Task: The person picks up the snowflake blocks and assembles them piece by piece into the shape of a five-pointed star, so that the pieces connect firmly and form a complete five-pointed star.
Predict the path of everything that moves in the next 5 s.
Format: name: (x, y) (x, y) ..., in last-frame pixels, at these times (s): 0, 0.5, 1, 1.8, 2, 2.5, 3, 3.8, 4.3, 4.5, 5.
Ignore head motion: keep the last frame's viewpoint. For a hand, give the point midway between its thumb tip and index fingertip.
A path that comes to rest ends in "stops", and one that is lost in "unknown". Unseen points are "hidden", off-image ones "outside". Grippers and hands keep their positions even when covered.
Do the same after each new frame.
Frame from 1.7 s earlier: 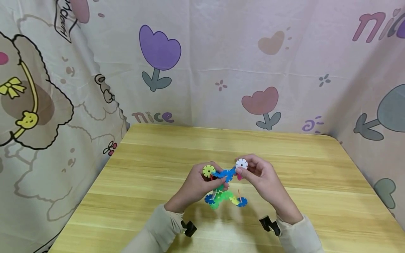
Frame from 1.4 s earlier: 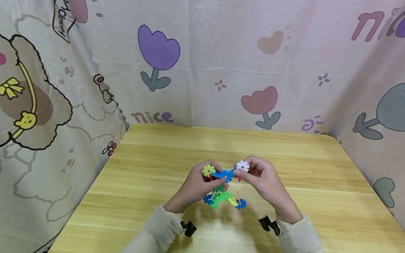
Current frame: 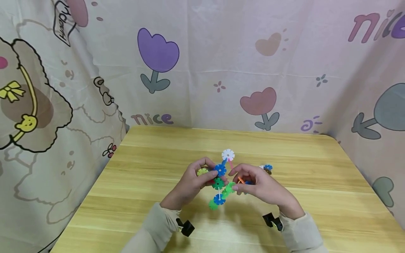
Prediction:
brown snowflake block: hidden hidden (232, 176) (231, 177) (232, 174) (228, 169) (224, 170) (225, 169) (223, 171) (224, 171) (228, 171)
left hand: (214, 173) (216, 170) (209, 170) (209, 167) (210, 166) (212, 167) (213, 166) (214, 163) (214, 164) (214, 166) (218, 168)
right hand: (228, 184) (227, 182) (222, 182) (222, 184) (230, 178) (225, 175) (222, 177) (222, 175) (221, 181) (222, 180) (225, 179)

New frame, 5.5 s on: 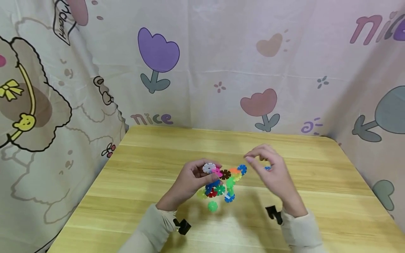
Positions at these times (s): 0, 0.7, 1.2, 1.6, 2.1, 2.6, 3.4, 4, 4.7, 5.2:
small white, blue and brown snowflake cluster: (268, 169) (268, 169) (268, 169) (268, 169) (263, 171) (254, 158) (227, 160) (225, 163) (234, 163) (235, 158)
right hand: (243, 160) (259, 159) (264, 159) (267, 163) (265, 171) (259, 162) (231, 164) (230, 170) (231, 169) (233, 165)

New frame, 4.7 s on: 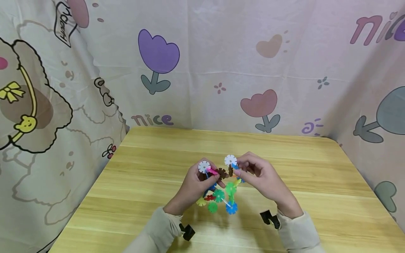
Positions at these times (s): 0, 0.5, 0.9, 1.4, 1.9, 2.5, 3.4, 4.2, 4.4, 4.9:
multicolored snowflake block star assembly: (218, 189) (218, 188) (217, 188) (218, 187) (218, 187) (219, 188) (211, 173) (212, 176) (213, 177) (215, 178)
brown snowflake block: (221, 173) (220, 172) (219, 171) (220, 171) (220, 172) (221, 173) (205, 162) hidden hidden hidden
small white, blue and brown snowflake cluster: (232, 164) (234, 159) (234, 164) (233, 167) (234, 167) (235, 167) (219, 155) (203, 156) (205, 157) (207, 159)
light green snowflake block: (213, 207) (213, 207) (213, 207) (213, 207) (213, 207) (213, 207) (213, 207) (213, 207) (212, 208) (221, 191)
left hand: (215, 175) (215, 172) (215, 173) (215, 173) (215, 174) (215, 175) (198, 158) (199, 163) (201, 164) (203, 165)
right hand: (231, 170) (233, 166) (230, 171) (229, 173) (228, 173) (229, 174) (229, 159) (208, 210) (207, 212) (229, 189)

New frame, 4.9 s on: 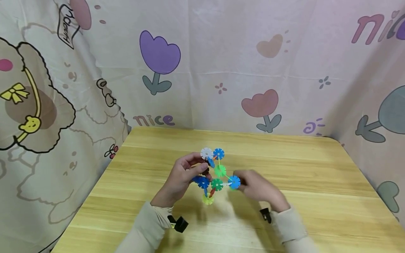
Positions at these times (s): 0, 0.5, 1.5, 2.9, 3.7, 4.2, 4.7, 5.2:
multicolored snowflake block star assembly: (216, 177) (218, 178) (219, 182) (222, 179) (224, 182) (231, 195) (229, 187) (226, 181)
small white, blue and brown snowflake cluster: (208, 158) (212, 160) (214, 162) (214, 166) (217, 170) (220, 180) (215, 170) (210, 172)
light green snowflake block: (222, 191) (234, 169) (225, 172) (228, 170) (228, 175) (232, 190) (226, 180) (222, 177)
left hand: (204, 164) (209, 166) (214, 167) (216, 168) (220, 172) (223, 184) (219, 171) (218, 177)
right hand: (230, 189) (233, 175) (222, 179) (226, 178) (227, 181) (227, 175) (234, 170) (230, 173)

